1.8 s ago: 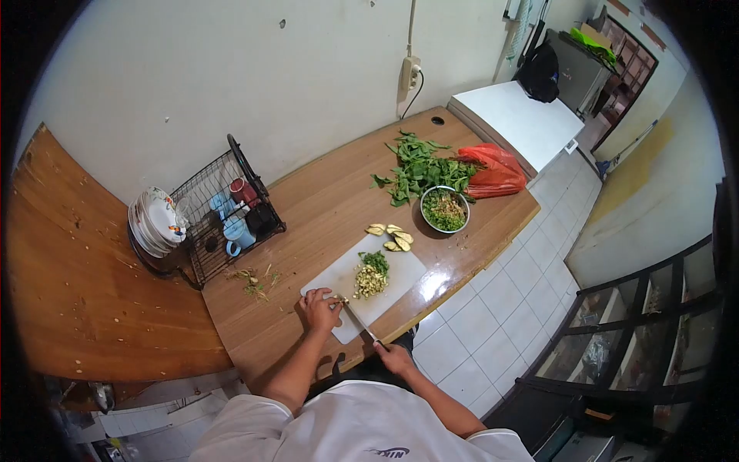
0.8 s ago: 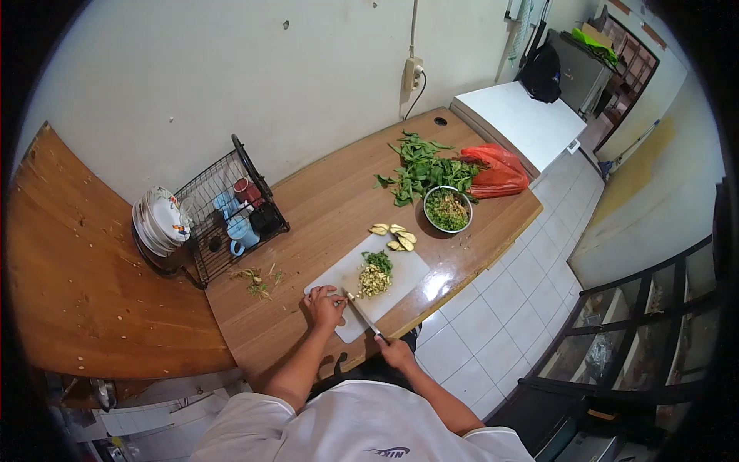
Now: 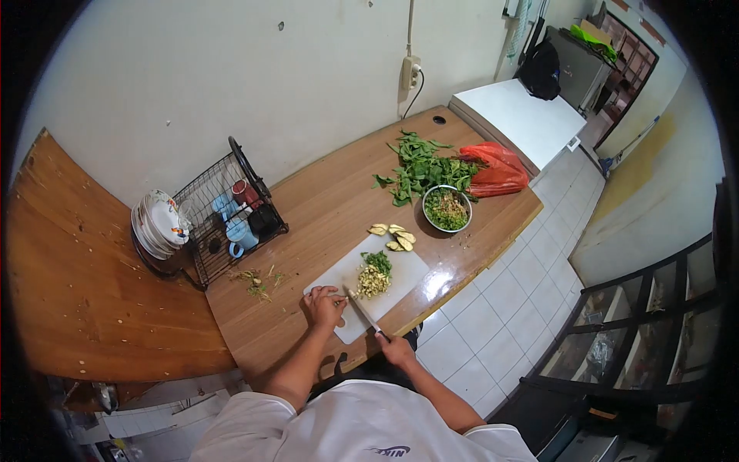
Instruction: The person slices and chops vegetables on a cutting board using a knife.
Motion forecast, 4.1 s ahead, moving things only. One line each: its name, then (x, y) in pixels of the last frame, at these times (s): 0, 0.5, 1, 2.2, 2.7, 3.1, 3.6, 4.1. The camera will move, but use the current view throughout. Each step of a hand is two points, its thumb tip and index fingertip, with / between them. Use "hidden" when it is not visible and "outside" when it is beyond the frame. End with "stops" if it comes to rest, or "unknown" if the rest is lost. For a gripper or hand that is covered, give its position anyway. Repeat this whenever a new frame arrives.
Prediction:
left hand: (345, 304)/(343, 301) (341, 303)/(340, 300) (345, 300)/(342, 299) (350, 293)/(348, 290) (361, 287)/(358, 286) (356, 294)/(351, 287) (339, 294)/(335, 290) (338, 302)/(336, 300)
right hand: (376, 334)/(385, 340) (378, 344)/(383, 351) (375, 333)/(381, 338) (387, 337)/(398, 341) (387, 338)/(399, 344) (385, 339)/(396, 344) (387, 340)/(394, 345) (376, 339)/(381, 345)

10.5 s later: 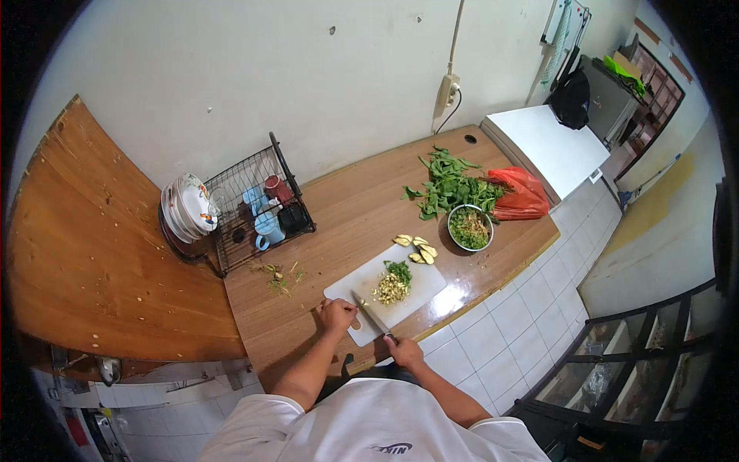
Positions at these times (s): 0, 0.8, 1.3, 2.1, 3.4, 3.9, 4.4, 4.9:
kitchen knife with black handle: (376, 321) (391, 331) (394, 312) (415, 321) (424, 319) (388, 310) (385, 327) (380, 328)
small eggplant wedge: (401, 241) (401, 241) (401, 241) (401, 241) (398, 238) (371, 301) stops
left hand: (355, 311)/(352, 310) (372, 293)/(367, 287) (355, 333)/(350, 331) (401, 301)/(402, 294) (399, 242)/(399, 237) (360, 303)/(354, 296) (370, 303)/(364, 295) (365, 305)/(362, 298)
right hand: (385, 338)/(395, 344) (400, 345)/(408, 347) (406, 327)/(408, 337) (416, 338)/(428, 343) (434, 339)/(441, 345) (405, 331)/(411, 339) (396, 342)/(400, 358) (389, 345)/(388, 356)

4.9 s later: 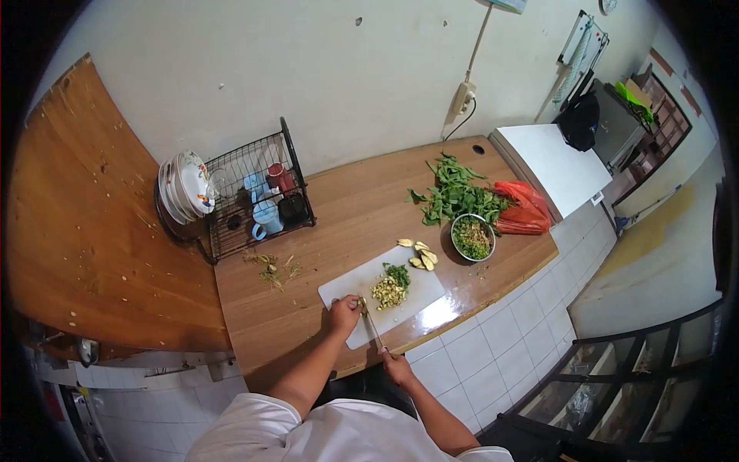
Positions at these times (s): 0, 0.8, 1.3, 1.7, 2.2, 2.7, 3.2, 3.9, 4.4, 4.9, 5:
kitchen knife with black handle: (374, 331) (374, 327) (373, 324) (376, 339) (374, 338) (375, 340) (372, 328) (377, 323) (376, 325) (395, 338) (395, 340)
right hand: (382, 350)/(380, 361) (381, 344)/(384, 351) (380, 344)/(385, 351) (387, 360)/(389, 370) (382, 352)/(383, 360) (382, 355)/(386, 362) (377, 338)/(383, 344) (391, 341)/(387, 362) (388, 344)/(385, 365) (404, 358)/(399, 377) (404, 360)/(399, 380)

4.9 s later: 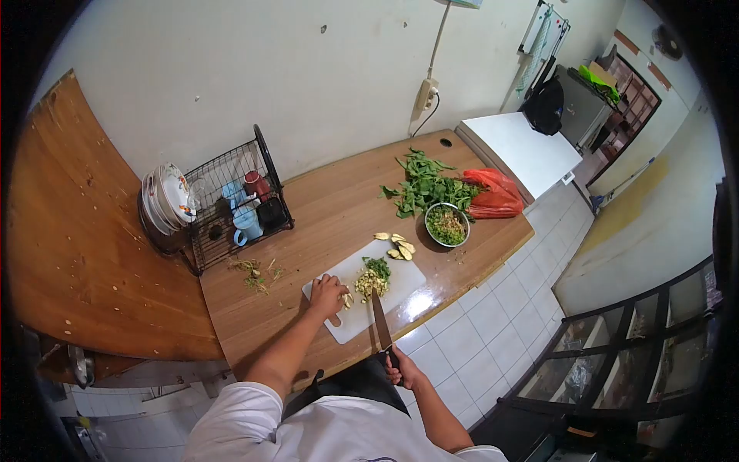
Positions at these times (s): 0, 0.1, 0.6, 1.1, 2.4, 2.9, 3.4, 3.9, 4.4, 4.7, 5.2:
small eggplant wedge: (345, 299) (345, 300) (346, 300) (341, 301) (346, 307) (350, 307) (350, 311) stops
left hand: (340, 302)/(347, 295) (341, 301)/(346, 295) (344, 303)/(351, 296) (346, 310)/(343, 295) (349, 315)/(346, 307) (351, 313)/(348, 311) (350, 314)/(346, 311) stops
right hand: (393, 345)/(391, 365) (394, 348)/(391, 368) (390, 353)/(387, 374) (383, 348)/(386, 367) (387, 341)/(390, 351) (389, 340)/(398, 345) (391, 346)/(397, 355) stops

